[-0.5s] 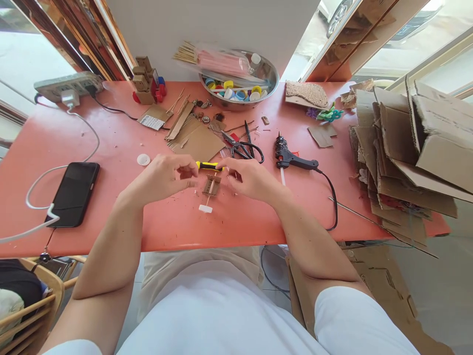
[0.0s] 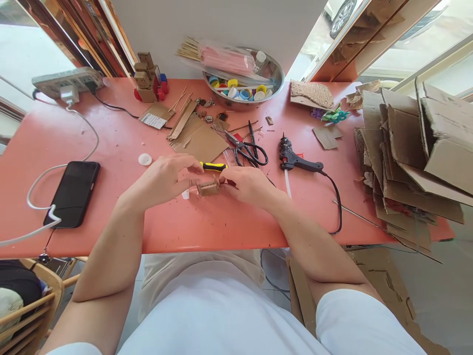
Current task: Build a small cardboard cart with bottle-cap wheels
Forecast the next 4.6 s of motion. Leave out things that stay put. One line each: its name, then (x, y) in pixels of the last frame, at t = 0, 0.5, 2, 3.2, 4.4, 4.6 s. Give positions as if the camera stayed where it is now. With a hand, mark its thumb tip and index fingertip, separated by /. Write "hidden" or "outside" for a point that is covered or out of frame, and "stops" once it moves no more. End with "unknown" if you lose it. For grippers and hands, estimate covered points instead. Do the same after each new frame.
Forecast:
white bottle cap: (145, 159) (145, 159) (207, 165) hidden (228, 167) (227, 168)
left hand: (196, 178)/(199, 176) (188, 185)/(199, 183) (209, 166)/(207, 155) (206, 181)/(208, 196) (203, 174)/(203, 190) (202, 172)/(203, 189)
right hand: (221, 183)/(218, 188) (225, 184)/(221, 188) (225, 170)/(223, 167) (222, 185)/(221, 193) (226, 178)/(220, 164) (221, 181)/(219, 165)

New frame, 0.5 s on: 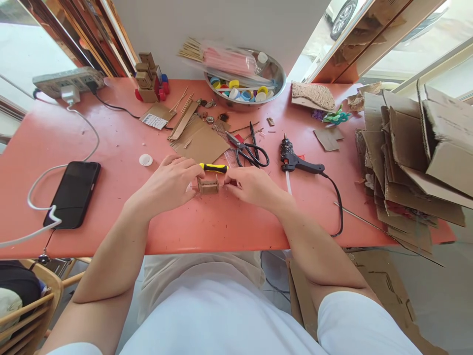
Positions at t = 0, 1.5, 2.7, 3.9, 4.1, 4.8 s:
white bottle cap: (146, 160) (208, 166) hidden (229, 168) (229, 169) (233, 166)
left hand: (188, 186)/(199, 184) (210, 167)/(208, 156) (207, 182)/(209, 197) (204, 175)/(204, 191) (203, 173)/(204, 191) (207, 171)/(209, 188)
right hand: (225, 185)/(222, 189) (227, 172)/(224, 168) (223, 186)/(221, 194) (228, 179)/(221, 165) (222, 182)/(220, 166) (233, 177)/(220, 162)

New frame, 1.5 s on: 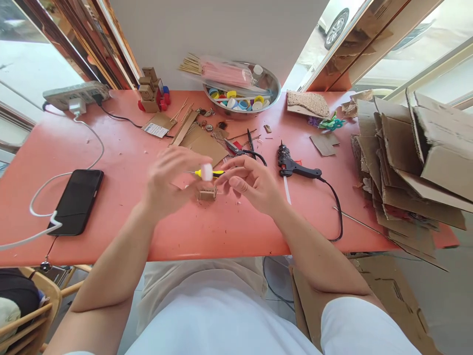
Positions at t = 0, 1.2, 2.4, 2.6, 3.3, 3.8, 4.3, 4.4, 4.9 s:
white bottle cap: (207, 173) hidden (228, 175) (227, 176) (231, 172) (225, 175) (228, 177) stops
left hand: (209, 173)/(207, 163) (207, 187)/(209, 203) (203, 181)/(203, 197) (202, 179)/(203, 196) (206, 177)/(208, 193) (202, 179)/(206, 195) (203, 178)/(205, 193) (203, 179)/(204, 194) (203, 178)/(202, 195)
right hand: (225, 179)/(223, 174) (222, 191)/(221, 199) (226, 185)/(220, 171) (221, 188)/(219, 172) (231, 183)/(219, 168) (221, 186)/(217, 172) (220, 186)/(218, 179) stops

